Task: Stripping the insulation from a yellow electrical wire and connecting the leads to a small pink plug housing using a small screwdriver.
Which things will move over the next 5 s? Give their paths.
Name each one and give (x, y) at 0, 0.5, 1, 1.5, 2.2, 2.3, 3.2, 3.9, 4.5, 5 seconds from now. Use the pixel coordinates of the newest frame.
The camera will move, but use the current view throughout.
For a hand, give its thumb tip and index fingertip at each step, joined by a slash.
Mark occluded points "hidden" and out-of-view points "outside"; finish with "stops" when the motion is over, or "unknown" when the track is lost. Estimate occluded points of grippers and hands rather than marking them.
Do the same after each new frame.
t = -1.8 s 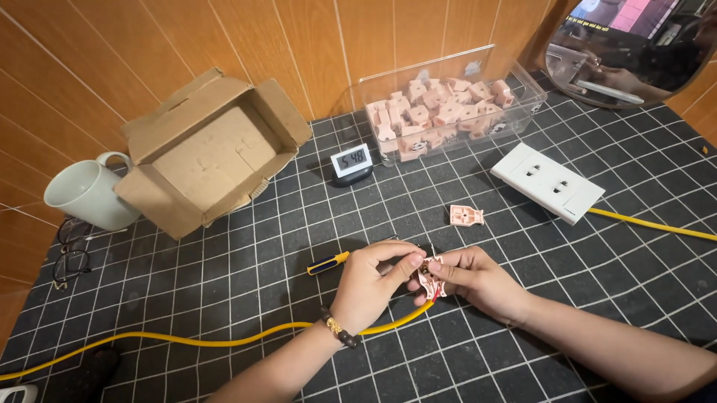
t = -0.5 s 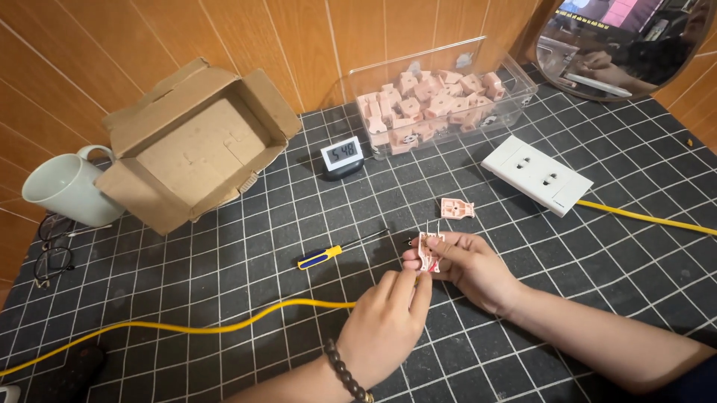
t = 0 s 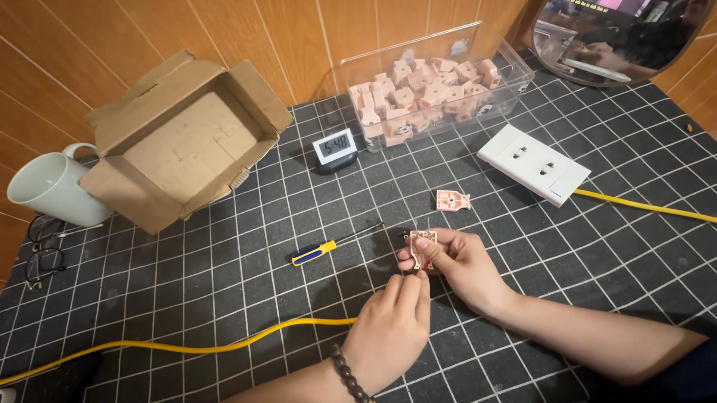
pink plug housing with prongs: (423, 250) (422, 257) (421, 259) (421, 261) (423, 264) (423, 264) (424, 257) (410, 274) (406, 356) (405, 339)
pink plug cover: (453, 200) (460, 200) (397, 204) (373, 253) (411, 263) (415, 263) (417, 256) (410, 272) (407, 355) (405, 338)
yellow electrical wire: (224, 348) (324, 319) (295, 314) (224, 338) (218, 337) (217, 337) (220, 333) (214, 333) stops
left hand: (415, 294)/(423, 272) (448, 206)/(446, 197) (403, 207)/(403, 200) (379, 278)/(373, 258) (412, 285)/(413, 262) (414, 285)/(416, 259) (414, 284)/(417, 262) (380, 230)/(389, 221) (369, 280)/(387, 272) (359, 279)/(374, 268)
right hand: (419, 243)/(405, 245) (408, 243)/(399, 259) (412, 247)/(400, 261) (414, 252)/(402, 264) (414, 258)/(399, 269) (415, 259)/(403, 272) (409, 274)/(393, 255) (404, 295)/(393, 281) (417, 360)/(387, 342) (406, 354)/(387, 327)

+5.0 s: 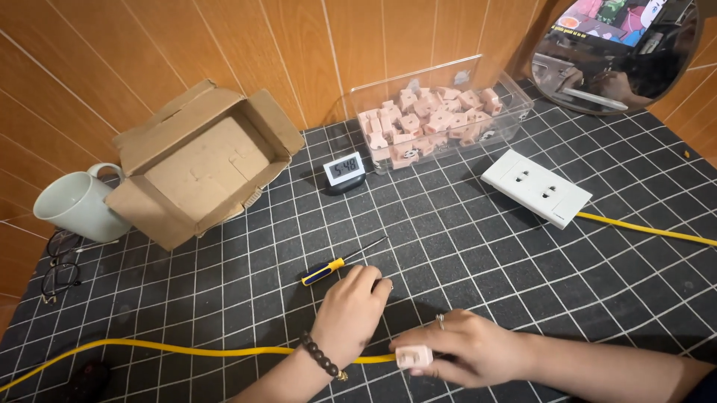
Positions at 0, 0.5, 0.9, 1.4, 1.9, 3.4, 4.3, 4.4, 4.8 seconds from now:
pink plug housing with prongs: (413, 357) (420, 279) (415, 286) (384, 264) (384, 268) (433, 251) stops
pink plug cover: (413, 356) (420, 279) (415, 286) (384, 264) (384, 268) (433, 251) stops
yellow electrical wire: (230, 353) (223, 347) (222, 346) (210, 340) (211, 344) (224, 344) (232, 336) stops
yellow and blue screwdriver: (333, 265) (333, 265) (333, 265) (333, 265) (333, 265) (338, 268) (367, 286) (367, 287) (372, 292)
left hand: (366, 298)/(382, 287) (404, 293)/(406, 286) (408, 296)/(405, 285) (385, 271)/(387, 251) (383, 272)/(387, 251) (353, 273)/(358, 251) (380, 290)/(378, 274) (380, 288)/(376, 278) (389, 292)/(381, 285)
right hand: (415, 372)/(396, 345) (415, 300)/(402, 267) (409, 312)/(401, 261) (417, 295)/(409, 266) (410, 298)/(400, 291) (431, 274)/(434, 264) (433, 261)/(431, 254) stops

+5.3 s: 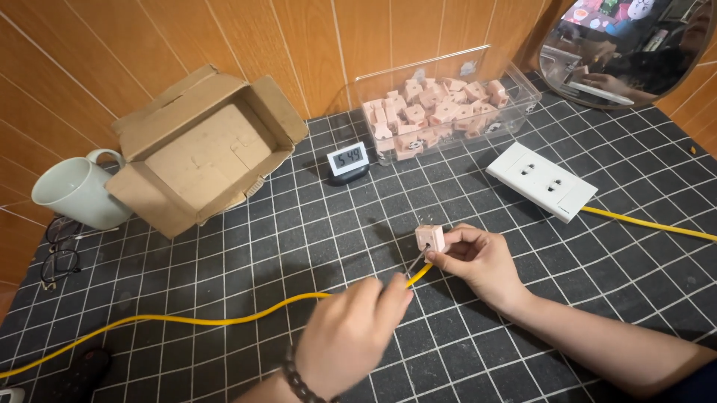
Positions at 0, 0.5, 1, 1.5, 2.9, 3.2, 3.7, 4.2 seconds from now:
pink plug housing with prongs: (430, 240) (431, 238) (436, 235) (442, 229) (435, 238) stops
pink plug cover: (430, 240) (431, 238) (436, 235) (442, 229) (435, 238) stops
yellow and blue screwdriver: (403, 284) (374, 276) (380, 276) (387, 276) (386, 283) (377, 279) (383, 265) (379, 270)
left hand: (404, 293)/(399, 283) (390, 286)/(391, 265) (383, 288)/(393, 272) (388, 285)/(385, 268) (400, 297)/(391, 271) (395, 285)/(395, 261) (378, 279)/(381, 269) (378, 288)/(369, 260)

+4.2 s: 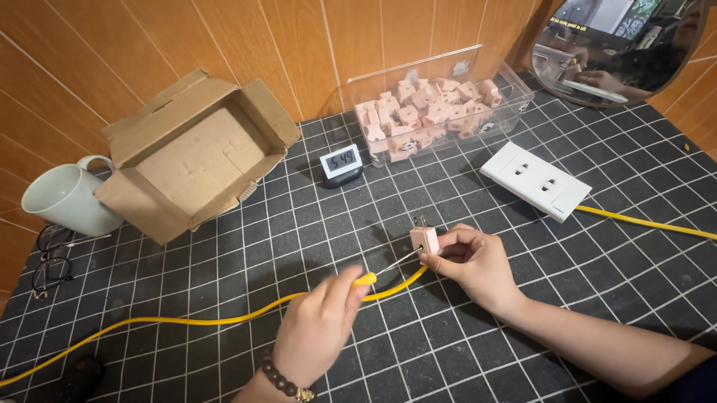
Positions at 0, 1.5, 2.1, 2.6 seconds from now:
pink plug housing with prongs: (425, 242) (423, 245) (417, 251) (413, 303)
pink plug cover: (425, 242) (423, 245) (417, 251) (413, 303)
yellow electrical wire: (226, 321) (224, 323) (216, 333) (218, 290)
yellow and blue screwdriver: (366, 280) (369, 282) (268, 269) (268, 269)
left hand: (370, 295)/(361, 267) (370, 291)/(369, 274) (342, 275)/(344, 260) (398, 317)/(393, 271)
right hand: (423, 260)/(426, 250) (421, 260)/(425, 256) (432, 248)/(411, 231) (423, 299)/(415, 300)

